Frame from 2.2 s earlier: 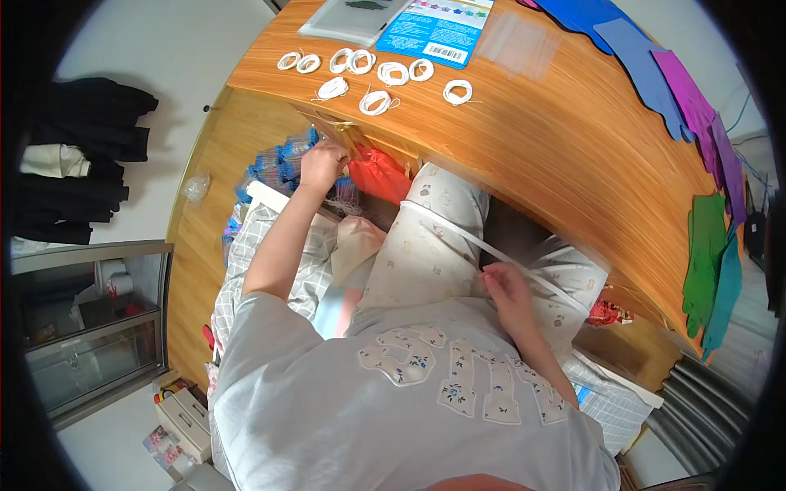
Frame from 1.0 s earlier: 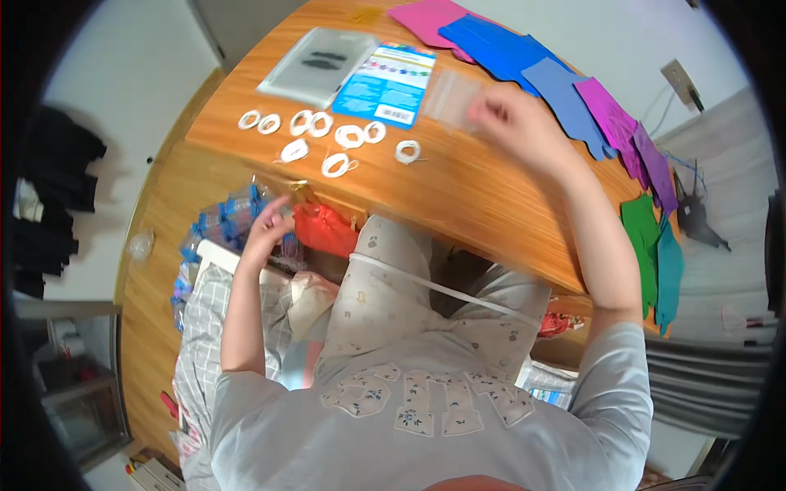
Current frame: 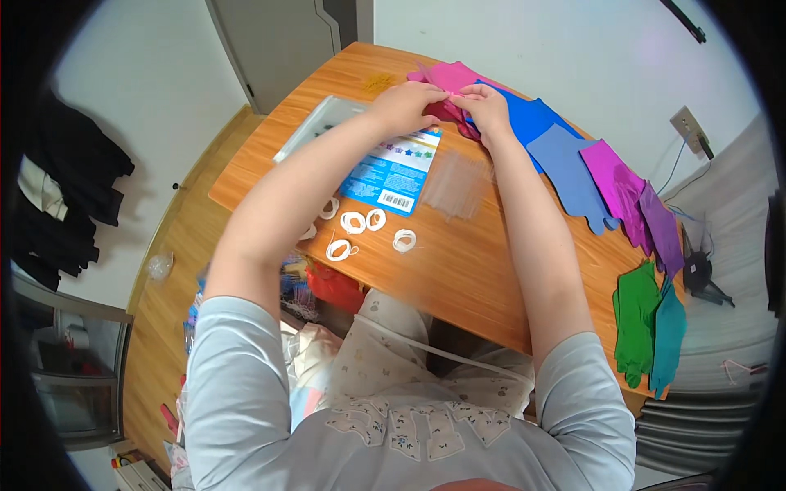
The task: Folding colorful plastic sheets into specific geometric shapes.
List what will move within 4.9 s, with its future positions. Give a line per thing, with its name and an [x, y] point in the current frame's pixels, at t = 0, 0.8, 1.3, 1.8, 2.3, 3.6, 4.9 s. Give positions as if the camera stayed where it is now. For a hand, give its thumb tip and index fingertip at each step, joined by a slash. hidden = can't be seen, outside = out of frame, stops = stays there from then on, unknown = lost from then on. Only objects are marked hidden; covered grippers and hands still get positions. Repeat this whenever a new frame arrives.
pink foil sheet: [452, 81] [659, 68] [503, 114] [531, 114] [522, 131] [612, 197] hidden
pink foil sheet: [440, 88] [368, 61] [433, 97] [453, 95] [443, 86] stops
dark blue foil sheet: [522, 117] [522, 117] [492, 142] [522, 106] [521, 121] [581, 155] [593, 150]
dark blue foil sheet: hidden hidden hidden hidden [548, 126] [537, 136] [564, 133]
light blue foil sheet: [569, 169] [569, 169] [569, 169] [569, 169] [569, 169] [559, 156] [571, 174]
left hand: [440, 117]/[449, 96] [319, 75]/[314, 54] [401, 108]/[399, 104] [422, 109]/[418, 103] [508, 102]/[510, 115] [475, 119]/[454, 81] [569, 162]/[572, 154]
right hand: [453, 97]/[457, 92] [618, 59]/[613, 37] [494, 143]/[489, 136] [528, 115]/[524, 117] [519, 111]/[514, 107] [577, 185]/[577, 187] [592, 177]/[589, 177]

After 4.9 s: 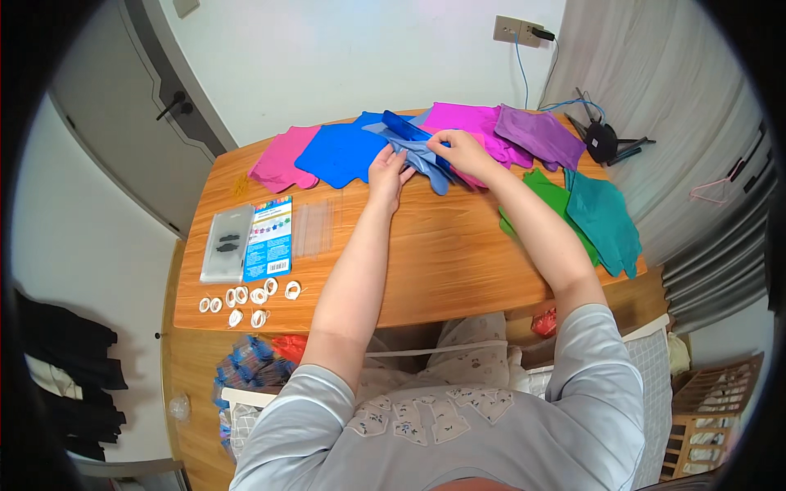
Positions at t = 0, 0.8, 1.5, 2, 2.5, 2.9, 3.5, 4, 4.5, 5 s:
pink foil sheet: hidden [509, 42] [491, 125] [489, 125] [487, 124] [485, 124] [537, 122] [569, 123] [560, 137] [539, 128]
dark blue foil sheet: [405, 128] [426, 122] [441, 117] [450, 117] [454, 117] [455, 109] [504, 103] [533, 101] [524, 123] [533, 103]
light blue foil sheet: [418, 153] [469, 76] [450, 134] [465, 140] [483, 154] [482, 173] [571, 66] [517, 115] [509, 121] [530, 113]
light blue foil sheet: [409, 157] [357, 127] [395, 133] [443, 115] stops
magenta foil sheet: [469, 125] [469, 125] [453, 136] [459, 154] [470, 160] [462, 168] [554, 110] hidden hidden hidden
magenta foil sheet: hidden hidden hidden hidden hidden [444, 148] [415, 136] [434, 149] [438, 130] [480, 135]
purple foil sheet: [540, 135] [540, 135] [540, 135] [540, 135] [540, 135] [540, 135] [540, 135] [540, 135] [523, 133] [527, 116]
left hand: [402, 148]/[404, 140] [352, 162]/[332, 159] [384, 156]/[366, 142] [452, 141]/[437, 139] [457, 144]/[458, 132] [461, 151]/[461, 135] [398, 149]/[387, 136] [433, 161]/[412, 143] [442, 136]/[413, 117] [485, 131]/[452, 102]
right hand: [427, 146]/[429, 146] [499, 76]/[492, 65] [473, 147]/[474, 142] [466, 151]/[472, 149] [473, 156]/[476, 158] [470, 161]/[469, 162] [609, 81]/[610, 79] [549, 152]/[545, 146] [534, 158]/[540, 156] [537, 136]/[543, 135]

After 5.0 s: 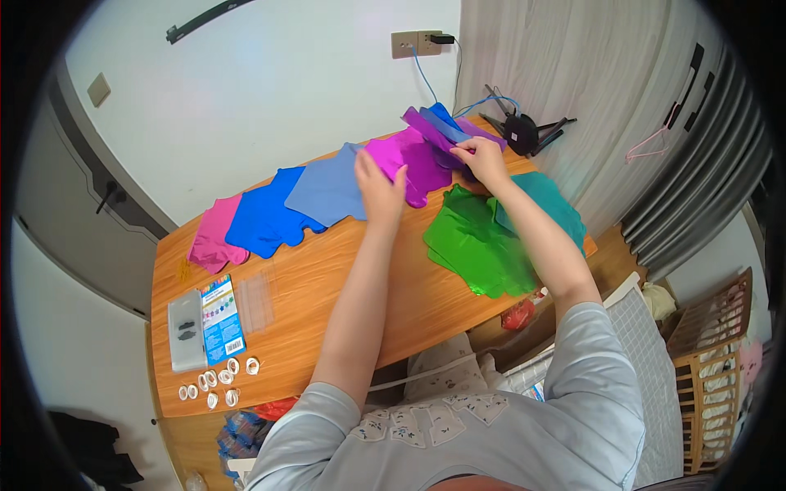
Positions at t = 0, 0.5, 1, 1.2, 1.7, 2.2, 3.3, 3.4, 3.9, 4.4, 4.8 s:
pink foil sheet: [453, 142] [416, 142] [432, 138] [437, 136] [434, 142] hidden [562, 210] [558, 211] [555, 214] [553, 230] [538, 210]
dark blue foil sheet: [442, 118] [395, 124] [414, 126] [421, 118] [427, 124] hidden [514, 196] [511, 196] [509, 201] [521, 199] [497, 162]
light blue foil sheet: [442, 128] [401, 153] [417, 171] [424, 179] [442, 200] [465, 186] hidden hidden hidden hidden hidden
magenta foil sheet: hidden hidden [431, 203] [429, 205] [437, 220] [449, 216] hidden hidden hidden hidden hidden
magenta foil sheet: [399, 162] [377, 165] stops
purple foil sheet: [436, 135] [371, 122] [404, 119] [411, 116] [394, 166] [424, 165] [531, 226] [529, 229] [527, 229] [537, 225] [506, 212]
purple foil sheet: hidden hidden hidden hidden [398, 176] [398, 167] [450, 155] stops
teal foil sheet: [550, 206] [550, 206] [550, 206] [550, 206] [550, 206] [550, 206] [550, 206] [550, 206] [529, 191] [526, 220] [483, 263]
left hand: [398, 162]/[358, 143] [385, 150]/[400, 143] [405, 147]/[406, 134] [404, 149]/[409, 136] [402, 161]/[408, 144] [378, 166]/[382, 142] [441, 175]/[426, 154] [452, 180]/[446, 159] [529, 275]/[513, 273] [526, 227]/[528, 231] [514, 211]/[515, 211]
right hand: [452, 151]/[459, 147] [404, 167]/[402, 171] [408, 165]/[412, 167] [406, 165]/[411, 166] [414, 166]/[412, 171] [442, 161]/[440, 159] [555, 263]/[558, 248] [550, 263]/[553, 250] [550, 257]/[554, 252] [527, 253]/[531, 248] [505, 252]/[505, 241]

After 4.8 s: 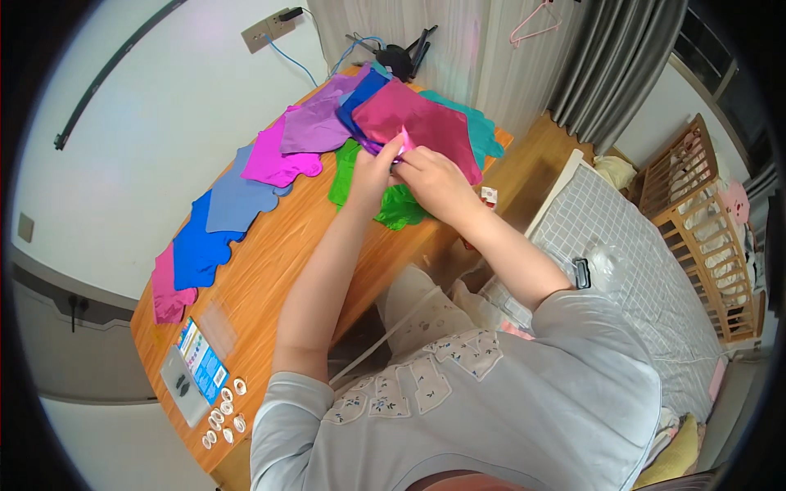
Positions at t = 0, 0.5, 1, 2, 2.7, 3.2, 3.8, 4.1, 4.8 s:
pink foil sheet: [420, 125] [310, 309] hidden hidden hidden hidden hidden hidden hidden
purple foil sheet: [371, 142] [252, 305] [269, 249] [246, 282] [246, 282] [246, 282] [246, 282] [246, 282] [251, 267]
teal foil sheet: [329, 217] [260, 340] [308, 329] [280, 323] [280, 323] [280, 323] [280, 323] [280, 323] [259, 334]
green foil sheet: [375, 190] [375, 190] [375, 190] [397, 233] [444, 266] [636, 164] [372, 272] [293, 269] [310, 292]
green foil sheet: hidden hidden hidden [389, 222] [433, 283] [370, 142] [376, 176] stops
left hand: [396, 138]/[401, 137] [257, 375]/[223, 315] [285, 346]/[265, 330] [406, 283]/[410, 274] [407, 346]/[419, 349] [340, 174]/[347, 164] [307, 297]/[296, 269] [265, 368]/[250, 347] [274, 351]/[249, 290]
right hand: [404, 180]/[398, 169] [372, 334]/[356, 339] [364, 244]/[350, 215] [435, 266]/[434, 259] [522, 179]/[514, 181] [674, 204]/[672, 195] [350, 310]/[327, 302] [352, 304]/[344, 306] [380, 314]/[377, 312]

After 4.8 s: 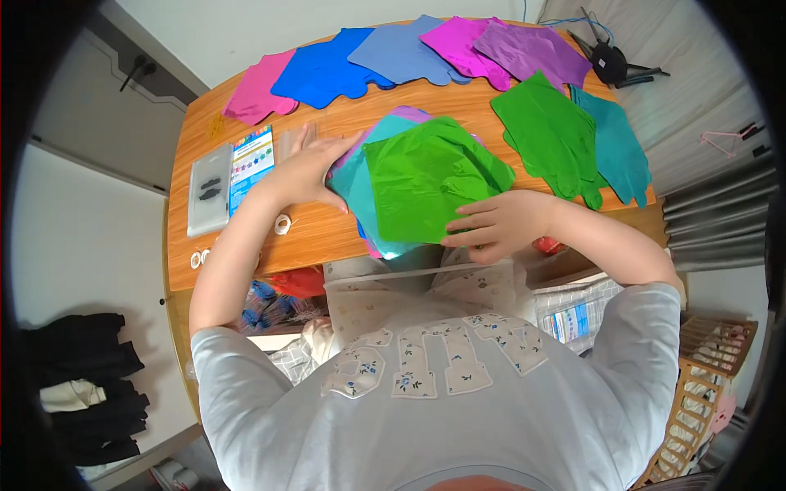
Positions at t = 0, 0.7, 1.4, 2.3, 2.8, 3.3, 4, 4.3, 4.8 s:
teal foil sheet: [362, 184] [380, 204] [380, 204] [380, 204] [380, 204] [370, 169] hidden hidden hidden
green foil sheet: [432, 180] [448, 185] [448, 185] [448, 185] [448, 185] [431, 182] [433, 186] [434, 187] [422, 190]
left hand: [344, 210]/[364, 136] [341, 213]/[362, 156] [374, 233]/[387, 210] [371, 288]/[367, 261] [356, 268]/[349, 242] [365, 218]/[360, 146] [364, 208]/[362, 168] [358, 212]/[357, 169] [348, 212]/[350, 181]
right hand: [478, 248]/[478, 245] [587, 340]/[605, 336] [535, 422]/[542, 424] [504, 351]/[518, 342] [539, 296]/[553, 288] [499, 204]/[506, 170] [514, 209]/[509, 161] [517, 212]/[509, 167] [509, 204]/[503, 161]

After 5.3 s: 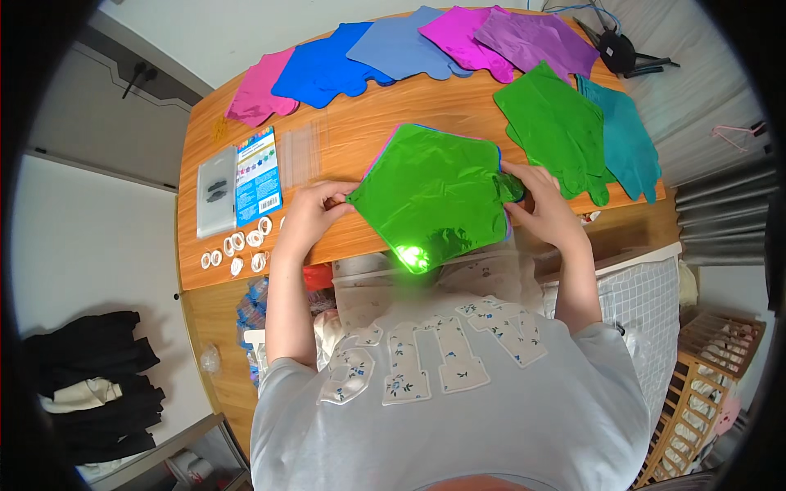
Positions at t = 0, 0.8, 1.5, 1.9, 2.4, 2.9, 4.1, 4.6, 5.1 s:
green foil sheet: [430, 195] [435, 203] [427, 232] [429, 217] [430, 203] stops
left hand: [352, 209]/[356, 188] [405, 247]/[419, 247] [383, 265]/[399, 269] [369, 258]/[367, 261] [354, 224]/[354, 195] [349, 226]/[352, 198] [346, 224]/[348, 209] [345, 224]/[347, 214] [400, 267]/[408, 256]
right hand: [511, 208]/[505, 163] [515, 214]/[507, 178] [497, 272]/[505, 237] [509, 241]/[510, 205] [514, 213]/[506, 180] [514, 215]/[504, 163] stops

